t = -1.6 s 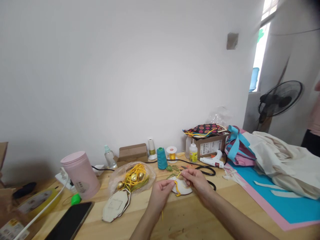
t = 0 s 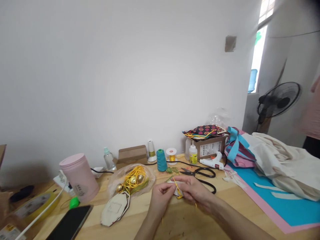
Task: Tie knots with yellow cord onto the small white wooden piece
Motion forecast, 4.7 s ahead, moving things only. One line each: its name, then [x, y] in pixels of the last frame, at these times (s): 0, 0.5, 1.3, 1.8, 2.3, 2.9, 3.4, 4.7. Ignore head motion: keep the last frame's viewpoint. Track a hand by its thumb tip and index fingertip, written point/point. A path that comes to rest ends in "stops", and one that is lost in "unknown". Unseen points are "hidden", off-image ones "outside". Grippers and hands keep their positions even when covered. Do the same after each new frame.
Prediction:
left hand: [176, 186]/[179, 186] [176, 184]/[178, 187] [174, 184]/[173, 185] [177, 186]/[172, 181] [175, 184]/[175, 184] [177, 185]/[178, 188] [181, 190]/[181, 188] [177, 185]/[177, 186]
right hand: [176, 184]/[171, 181] [178, 186]/[172, 184] [178, 186]/[172, 185] [179, 185]/[178, 188] [185, 173]/[185, 175] [189, 166]/[190, 171] [188, 167]/[189, 172] [179, 183]/[178, 189]

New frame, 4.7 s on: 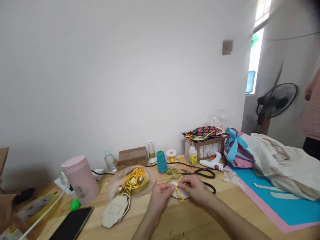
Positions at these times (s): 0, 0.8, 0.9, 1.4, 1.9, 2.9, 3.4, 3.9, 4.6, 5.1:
right hand: [179, 184]/[178, 190] [180, 182]/[179, 188] [180, 182]/[179, 188] [180, 181]/[178, 186] [181, 180]/[180, 185] [177, 190]/[176, 191] [180, 180]/[180, 189] [180, 179]/[182, 190] [183, 174]/[184, 180] [179, 185]/[174, 180]

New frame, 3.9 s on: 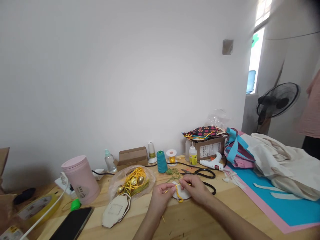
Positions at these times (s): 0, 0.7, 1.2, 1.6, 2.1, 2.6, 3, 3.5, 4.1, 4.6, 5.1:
left hand: [177, 187]/[178, 186] [177, 187]/[177, 186] [176, 186]/[176, 185] [176, 186]/[177, 185] [175, 187]/[176, 187] [176, 185]/[177, 190] [176, 186]/[175, 187] [176, 187]/[174, 188] [174, 187]/[172, 186] [175, 187]/[172, 181] [176, 188]/[173, 182]
right hand: [180, 179]/[182, 190] [183, 175]/[184, 180] [179, 185]/[173, 180] [183, 176]/[177, 173] [175, 193]/[170, 182] [177, 191]/[172, 186] [177, 187]/[173, 188] [177, 188]/[172, 187] [178, 188]/[172, 186] [177, 187]/[173, 187] [179, 186]/[178, 188]

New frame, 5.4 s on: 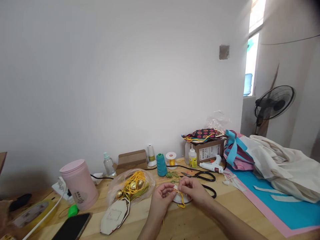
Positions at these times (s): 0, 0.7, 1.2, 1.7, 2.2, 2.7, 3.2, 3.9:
left hand: [177, 191]/[174, 186] [178, 192]/[177, 191] [179, 193]/[178, 192] [179, 191]/[180, 194] [180, 194]/[181, 190] [184, 198]/[187, 195] [182, 195]/[184, 196] [178, 193]/[179, 194]
right hand: [178, 187]/[181, 192] [186, 170]/[187, 175] [187, 168]/[189, 177] [188, 168]/[190, 176] [189, 168]/[189, 171] [189, 168]/[190, 170] [188, 170]/[189, 171] [191, 168]/[189, 170]

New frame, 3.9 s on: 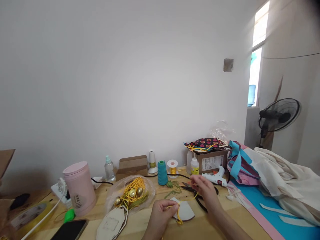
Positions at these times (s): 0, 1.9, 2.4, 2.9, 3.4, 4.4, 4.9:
yellow knotted cord: [178, 209] [175, 204] [176, 207] [178, 209] [178, 214] [177, 217] [179, 210]
right hand: [193, 178]/[191, 180] [177, 200]/[175, 202] unknown

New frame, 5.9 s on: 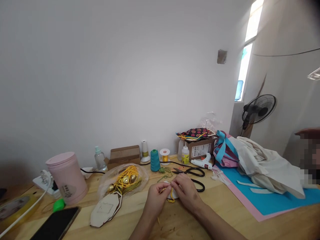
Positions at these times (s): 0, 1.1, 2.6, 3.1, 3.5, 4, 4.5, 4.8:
yellow knotted cord: [171, 191] [169, 191] [170, 190] [167, 185] [169, 186] [173, 190] [169, 188] [173, 188]
left hand: [172, 186]/[174, 187] [168, 185]/[170, 186] [169, 186]/[170, 189] [165, 182]/[165, 181] [168, 183]/[169, 182] [173, 187]/[174, 189] [171, 187]/[172, 191] [173, 186]/[174, 192]
right hand: [172, 182]/[172, 187] [171, 184]/[174, 195] [177, 183]/[172, 183] [172, 193]/[169, 200] [173, 187]/[171, 193] [177, 183]/[177, 184] [170, 189]/[166, 188] [172, 190]/[168, 188]

